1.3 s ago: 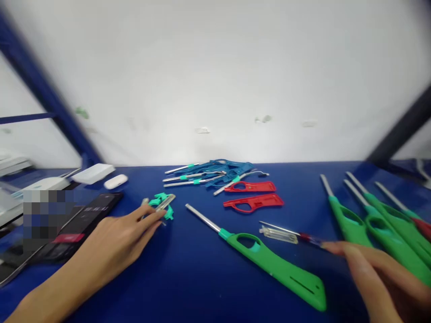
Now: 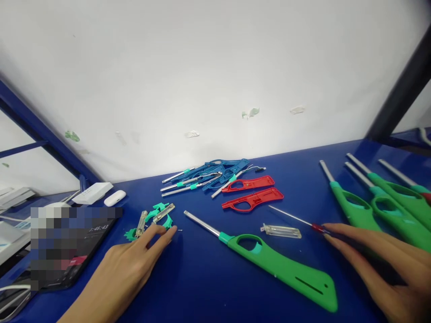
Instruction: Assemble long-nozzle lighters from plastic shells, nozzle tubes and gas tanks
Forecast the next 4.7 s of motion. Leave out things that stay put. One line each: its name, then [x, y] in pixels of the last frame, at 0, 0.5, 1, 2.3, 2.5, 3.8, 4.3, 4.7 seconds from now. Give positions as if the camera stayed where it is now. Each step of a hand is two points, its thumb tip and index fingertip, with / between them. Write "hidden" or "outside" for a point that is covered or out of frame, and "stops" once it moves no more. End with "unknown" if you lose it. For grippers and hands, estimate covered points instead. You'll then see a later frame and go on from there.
screwdriver with red and clear handle: [316, 225] [322, 224] [327, 225] [329, 228] [329, 228] [430, 265] [380, 254] [378, 255]
green long-nozzle lighter: [267, 256] [267, 256] [267, 256] [255, 256] [253, 255] [243, 259] stops
tiny metal screw: [180, 231] [214, 234] [261, 239] hidden hidden hidden hidden hidden
left hand: [148, 246]/[174, 231] [164, 231]/[180, 231] [236, 239]/[247, 250] [316, 277]/[337, 295] [311, 273]/[335, 288] [317, 288]/[319, 265] [317, 287]/[317, 263] [316, 285]/[316, 261]

